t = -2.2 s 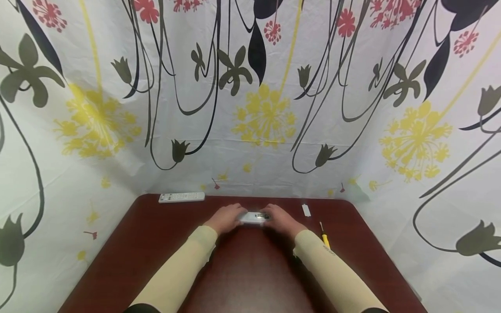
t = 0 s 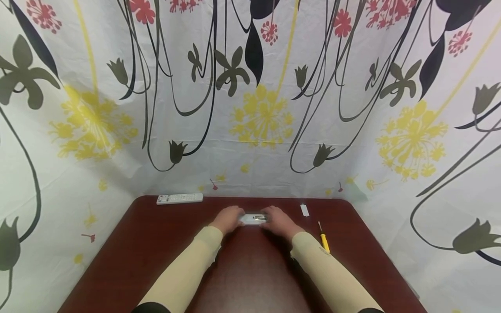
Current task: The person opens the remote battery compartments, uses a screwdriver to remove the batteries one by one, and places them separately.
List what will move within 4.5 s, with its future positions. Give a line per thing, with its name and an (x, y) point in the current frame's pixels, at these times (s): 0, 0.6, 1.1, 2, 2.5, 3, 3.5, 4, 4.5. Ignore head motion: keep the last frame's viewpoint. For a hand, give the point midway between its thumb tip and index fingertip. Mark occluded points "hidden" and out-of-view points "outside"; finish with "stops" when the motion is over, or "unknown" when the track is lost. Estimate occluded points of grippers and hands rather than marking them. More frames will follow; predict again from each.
right hand: (265, 219) (275, 217) (294, 218) (323, 230) (325, 232) (329, 234) (330, 235) (328, 233) (325, 228)

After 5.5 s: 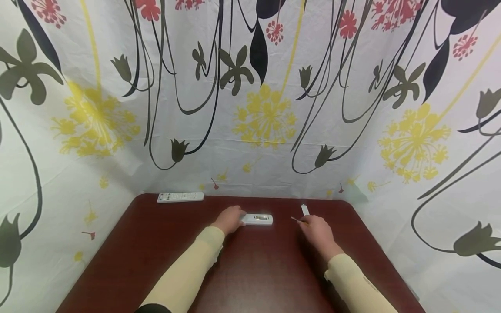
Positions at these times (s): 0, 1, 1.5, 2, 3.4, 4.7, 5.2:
yellow-handled screwdriver: (304, 223) (282, 219) hidden hidden (282, 211) (277, 201) (279, 209)
small battery: (264, 217) (264, 217) (264, 217) (264, 217) (264, 215) (248, 197) (245, 195)
right hand: (303, 224) (284, 223) (277, 217) (276, 216) (285, 213) (283, 204) (284, 215)

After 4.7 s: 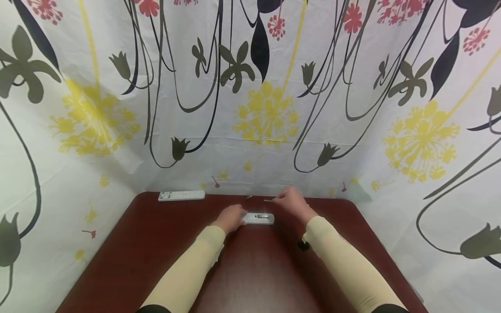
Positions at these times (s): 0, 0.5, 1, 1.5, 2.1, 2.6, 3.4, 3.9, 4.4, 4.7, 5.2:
yellow-handled screwdriver: (279, 201) (281, 208) (285, 214) (286, 213) hidden hidden hidden (283, 209) (279, 199) (276, 201) (275, 201)
small battery: (264, 217) (264, 217) (264, 217) (264, 217) (264, 217) (264, 217) (264, 217) (265, 215) (267, 204) (270, 197) (270, 197)
right hand: (284, 204) (286, 214) (293, 219) (293, 218) (286, 215) (279, 210) (276, 209) (287, 215) (282, 206) stops

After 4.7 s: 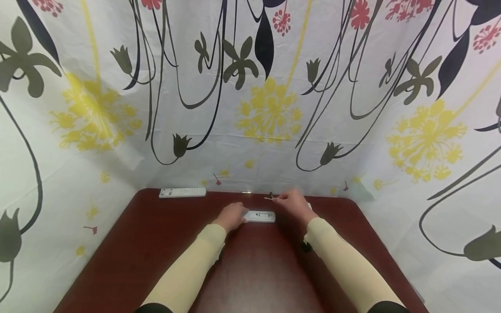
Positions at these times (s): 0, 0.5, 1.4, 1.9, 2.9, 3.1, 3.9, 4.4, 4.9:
yellow-handled screwdriver: (278, 200) (277, 200) (276, 199) (277, 201) (294, 215) (300, 215) (318, 225) (319, 228) (319, 231)
right hand: (282, 206) (280, 204) (279, 202) (278, 206) (297, 213) (303, 214) (320, 221) (322, 226) (323, 230)

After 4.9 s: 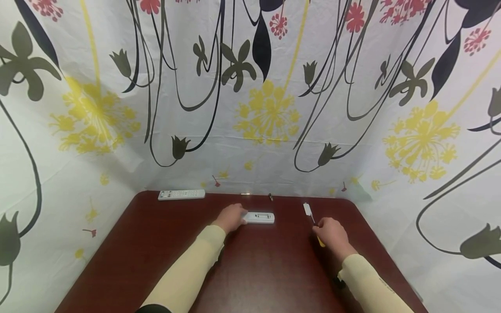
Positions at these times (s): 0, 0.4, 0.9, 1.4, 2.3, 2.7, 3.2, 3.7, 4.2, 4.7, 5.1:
left hand: (252, 218) (252, 217) (252, 217) (252, 217) (246, 217) (244, 221) (245, 221) (241, 221) (214, 205) (192, 195) (186, 191)
right hand: (321, 230) (321, 234) (321, 238) (321, 238) (300, 221) (284, 222) (273, 223) (270, 223) (271, 226) stops

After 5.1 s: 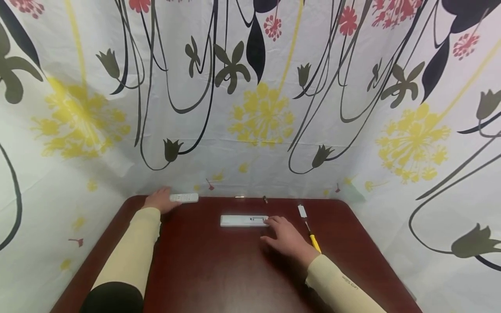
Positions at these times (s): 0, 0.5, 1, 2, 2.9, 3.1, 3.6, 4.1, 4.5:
white remote with buttons: (175, 199) (175, 199) (176, 202) (183, 204) (201, 205) (208, 207) (230, 216) (244, 225) (246, 225)
left hand: (179, 196) (175, 201) (173, 208) (180, 207) (203, 209) (209, 211) (230, 220) (245, 227) (247, 228)
right hand: (267, 231) (269, 231) (269, 232) (269, 235) (269, 233) (269, 232) (263, 224) (260, 224) (258, 226)

